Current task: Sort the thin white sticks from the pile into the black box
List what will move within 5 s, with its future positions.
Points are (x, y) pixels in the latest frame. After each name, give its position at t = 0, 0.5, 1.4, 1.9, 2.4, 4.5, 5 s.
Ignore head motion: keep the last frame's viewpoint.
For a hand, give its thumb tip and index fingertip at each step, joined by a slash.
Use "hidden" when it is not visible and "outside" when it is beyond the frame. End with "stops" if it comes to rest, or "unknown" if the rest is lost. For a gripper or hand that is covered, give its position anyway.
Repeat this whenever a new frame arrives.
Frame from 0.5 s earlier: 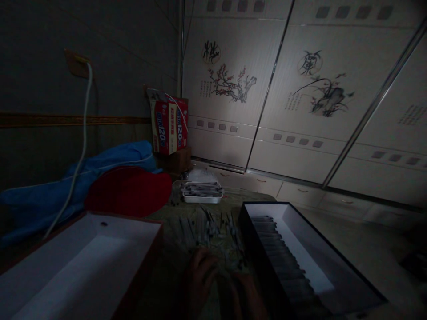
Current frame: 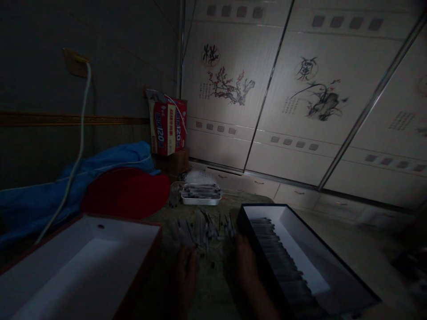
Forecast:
translucent white pen barrel: hidden hidden (188, 250) (188, 252) (191, 251) (204, 258) (204, 259)
left hand: (195, 253)/(194, 249) (197, 251)/(195, 249) (192, 247)/(192, 248) (197, 247)/(194, 249) (199, 251)/(196, 252) (211, 260)/(211, 261) (210, 262)/(211, 262)
right hand: (240, 251)/(236, 241) (228, 245)/(232, 240) (224, 279)/(223, 281) (223, 278)/(223, 283) unknown

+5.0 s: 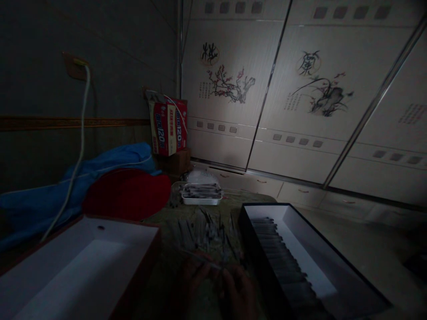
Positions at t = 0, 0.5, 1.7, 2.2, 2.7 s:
translucent white pen barrel: (204, 260) (205, 261) (206, 263) (206, 263) (249, 248)
left hand: (210, 264)/(211, 264) (209, 263)/(211, 263) (211, 264)/(212, 264) (211, 264)/(212, 266) (214, 256)/(219, 254)
right hand: (224, 271)/(219, 277) (223, 282)/(222, 271) (223, 288)/(221, 275) (224, 280)/(220, 273) (243, 274)/(239, 258)

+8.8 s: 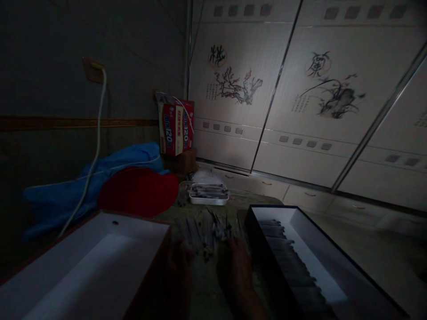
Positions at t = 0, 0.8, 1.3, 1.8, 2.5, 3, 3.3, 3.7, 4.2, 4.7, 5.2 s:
translucent white pen barrel: hidden (208, 245) (200, 251) (201, 253) (199, 251) (199, 246) (200, 247) (202, 250) (200, 248) (204, 253) (215, 256)
left hand: (181, 245)/(182, 242) (205, 247)/(203, 246) (201, 243)/(201, 254) (201, 242)/(200, 256) (201, 243)/(201, 253) (201, 241)/(202, 247) (201, 242)/(202, 247) (211, 249)/(210, 253) (202, 249)/(199, 246) (212, 250)/(211, 249) (219, 255)/(217, 255)
right hand: (232, 254)/(224, 247) (219, 263)/(215, 261) (247, 252)/(240, 242) (248, 261)/(240, 256) (243, 261)/(237, 257) (235, 263)/(233, 262) (230, 273)/(230, 278) (230, 270)/(229, 273) (233, 292)/(231, 278) (235, 271)/(236, 259) (234, 271)/(232, 269)

